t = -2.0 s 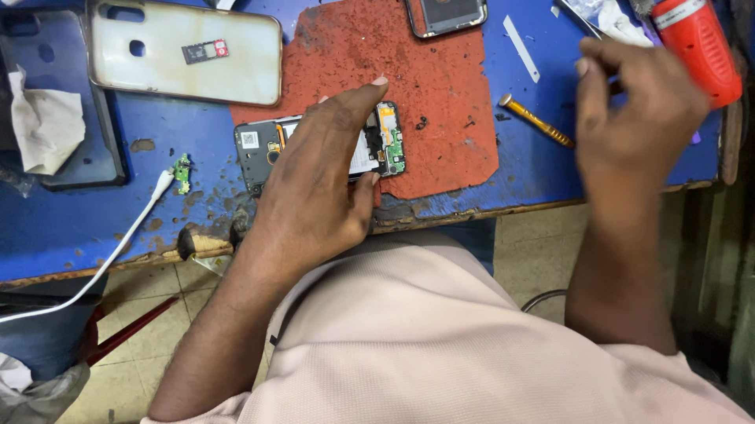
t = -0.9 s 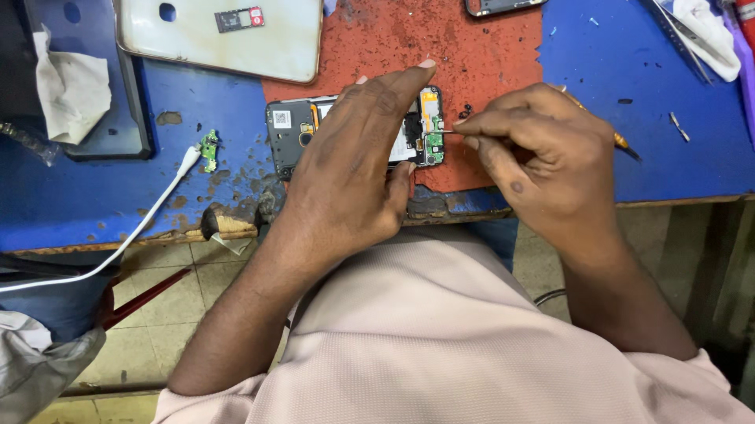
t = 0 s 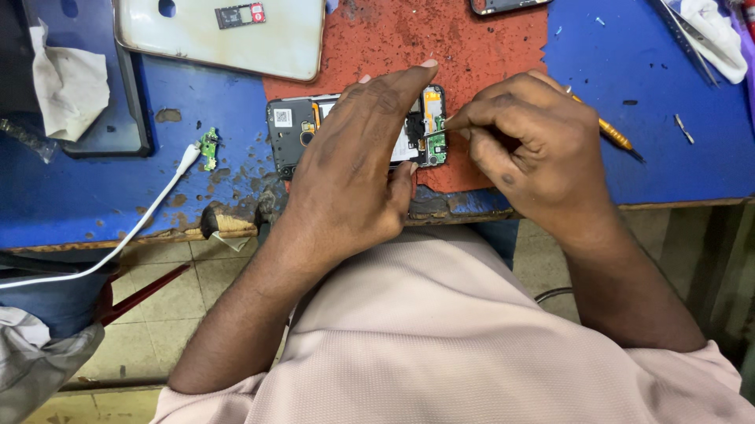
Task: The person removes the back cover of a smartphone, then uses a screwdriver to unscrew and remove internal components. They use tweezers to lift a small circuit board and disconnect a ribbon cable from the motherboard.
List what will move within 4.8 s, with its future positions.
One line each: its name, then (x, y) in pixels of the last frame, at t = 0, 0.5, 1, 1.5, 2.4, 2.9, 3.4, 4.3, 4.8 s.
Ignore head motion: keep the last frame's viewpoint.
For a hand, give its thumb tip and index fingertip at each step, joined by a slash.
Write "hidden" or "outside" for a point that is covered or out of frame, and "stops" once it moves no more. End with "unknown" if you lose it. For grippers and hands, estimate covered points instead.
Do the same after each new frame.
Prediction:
thin metal cutter blade: (452, 128) (439, 117) stops
left hand: (405, 166)/(423, 69) (407, 161)/(421, 64) (409, 164)/(419, 62) (406, 165)/(423, 53) (410, 167)/(414, 47) (413, 164)/(414, 43) stops
right hand: (475, 133)/(465, 124) (473, 95)/(442, 89) (475, 94)/(436, 96) (468, 91)/(437, 94) (458, 91)/(435, 95) stops

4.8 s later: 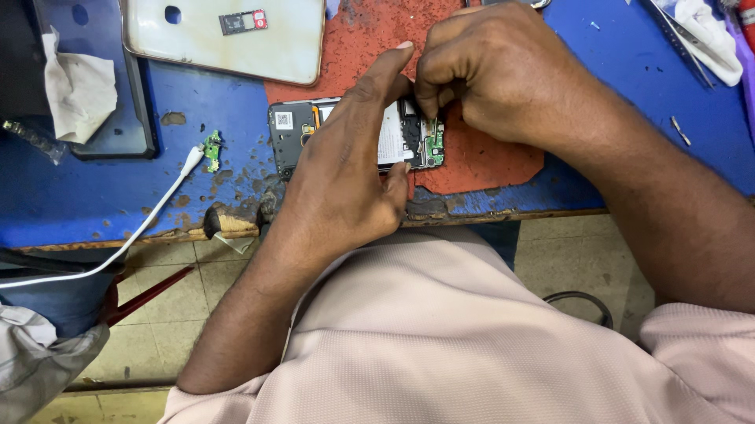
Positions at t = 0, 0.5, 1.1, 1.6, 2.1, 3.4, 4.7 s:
thin metal cutter blade: (429, 120) (428, 105) (423, 142) (427, 140) (508, 125) (526, 96) (516, 96)
black plastic speaker module: (409, 130) (409, 125) (407, 126) (405, 127) (388, 94) hidden hidden
left hand: (402, 164)/(404, 41) (398, 164)/(400, 39) (400, 168)/(396, 45) (396, 166)/(398, 41) (380, 140)/(378, 19) unknown
right hand: (453, 96)/(431, 101) (469, 83)/(440, 91) (468, 158)/(433, 148) (483, 149)/(437, 146) (523, 111)/(508, 108) (548, 86)/(536, 83) (534, 86)/(530, 86)

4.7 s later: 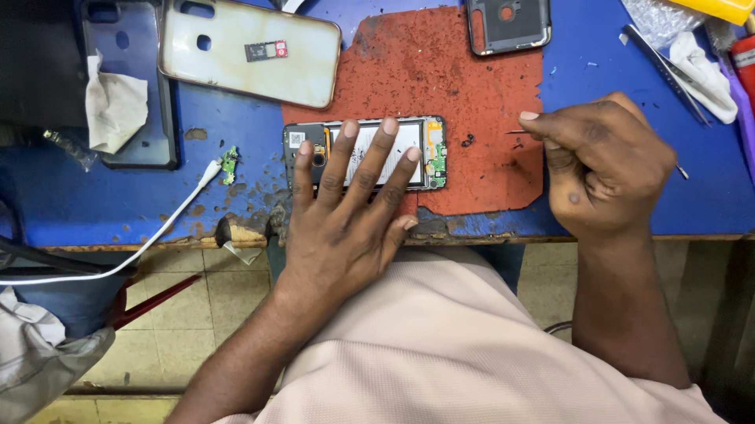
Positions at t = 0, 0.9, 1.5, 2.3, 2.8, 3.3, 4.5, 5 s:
thin metal cutter blade: (520, 132) (520, 133) (520, 136) (527, 134) (543, 125) (523, 122) (512, 121) (512, 121)
metal tweezers: (667, 74) (667, 74) (667, 74) (667, 74) (667, 74) (667, 74) (688, 76) (666, 149)
left hand: (416, 216)/(414, 152) (404, 208)/(394, 144) (407, 207)/(399, 149) (387, 142)/(387, 142) unknown
right hand: (538, 124)/(534, 124) (538, 120)/(535, 125) (537, 123)/(535, 126) (544, 126)/(538, 126) (555, 115)/(546, 114) (552, 122)/(530, 113) (697, 94)/(697, 79) (629, 129)/(648, 131)

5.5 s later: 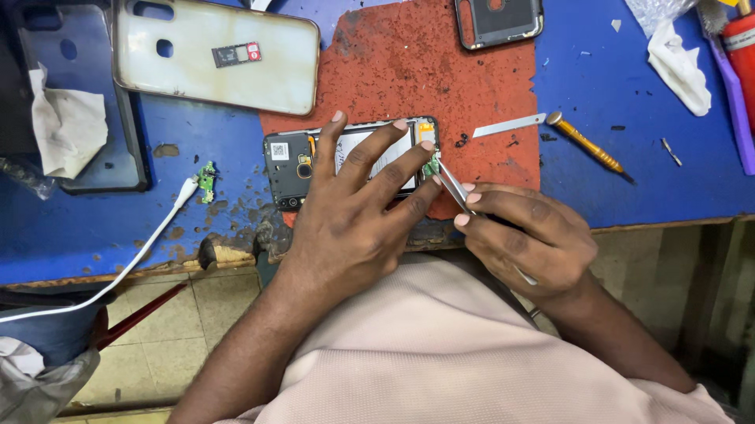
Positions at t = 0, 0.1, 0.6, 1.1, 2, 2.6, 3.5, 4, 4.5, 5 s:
metal tweezers: (478, 214) (478, 214) (470, 225) (467, 232) (470, 161) (478, 159) (579, 123) (583, 134) stops
small green circuit board: (432, 166) (432, 166) (432, 166) (432, 166) (434, 167) (441, 172) (489, 172) stops
small green circuit board: (206, 181) (206, 181) (206, 181) (206, 181) (206, 181) (206, 181) (204, 177) (358, 219) (464, 172) (437, 168)
gold precision screwdriver: (589, 146) (589, 146) (589, 146) (589, 146) (589, 146) hidden hidden (612, 103) (616, 115) (616, 115)
left hand: (408, 212)/(435, 183) (409, 212)/(435, 182) (402, 212)/(429, 188) (400, 214)/(424, 195) (409, 196)/(420, 167) (403, 199)/(416, 166) (204, 193)/(193, 169) (333, 213)/(342, 209) (424, 197)/(431, 144) (403, 198)/(411, 179)
right hand: (462, 222)/(466, 214) (462, 221)/(463, 213) (455, 227)/(456, 223) (446, 229)/(443, 224) (471, 163)/(436, 142) (487, 150)/(472, 147) (564, 135)/(570, 115) (527, 158)/(542, 163) (474, 194)/(481, 183) (437, 191)/(448, 177)

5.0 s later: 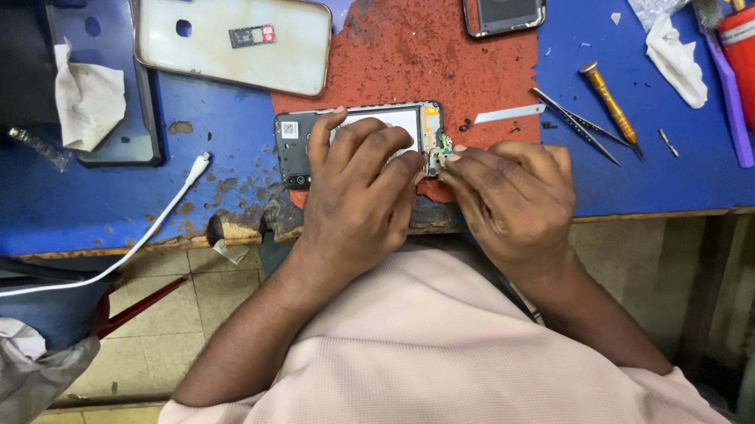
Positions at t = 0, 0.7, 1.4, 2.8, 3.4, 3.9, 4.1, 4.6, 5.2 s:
opened smartphone with exposed battery: (360, 145) (359, 145) (362, 141) (400, 258) (400, 261) (402, 260) (403, 259) (402, 262) (403, 271)
small green circuit board: (444, 151) (440, 148) (442, 144) (417, 208) (417, 214) (423, 216) (422, 216) (417, 217) (419, 234)
left hand: (411, 178)/(419, 157) (408, 173)/(418, 160) (405, 161)/(416, 148) (413, 259)/(392, 200) (392, 219)/(391, 214) (403, 219)/(399, 207) (404, 219)/(398, 208) (407, 222)/(401, 213) (412, 248)/(405, 219)
right hand: (442, 173)/(454, 157) (440, 185)/(445, 160) (436, 179)/(445, 157) (427, 233)/(438, 208) (435, 234)/(423, 224) (434, 241)/(421, 239) (441, 233)/(442, 223) (435, 218)/(436, 198) (432, 238)/(438, 216)

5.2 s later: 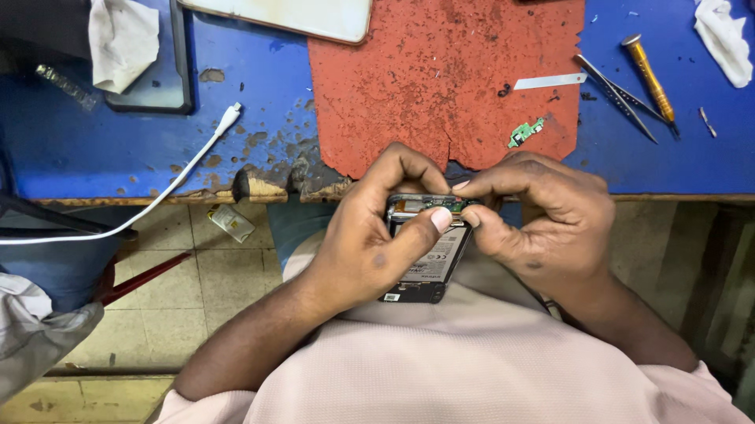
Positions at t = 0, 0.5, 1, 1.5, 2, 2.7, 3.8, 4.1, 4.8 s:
left hand: (442, 218)/(436, 188) (443, 209)/(437, 186) (440, 206)/(435, 184) (435, 203)/(434, 181) (430, 204)/(427, 183) (430, 208)/(424, 183) (432, 220)/(419, 182) stops
right hand: (466, 209)/(473, 185) (474, 206)/(475, 179) (466, 209)/(469, 176) (460, 204)/(465, 175) (470, 228)/(465, 216) (450, 237)/(448, 224) (447, 244)/(443, 225) (448, 235)/(443, 223) (451, 234)/(443, 222)

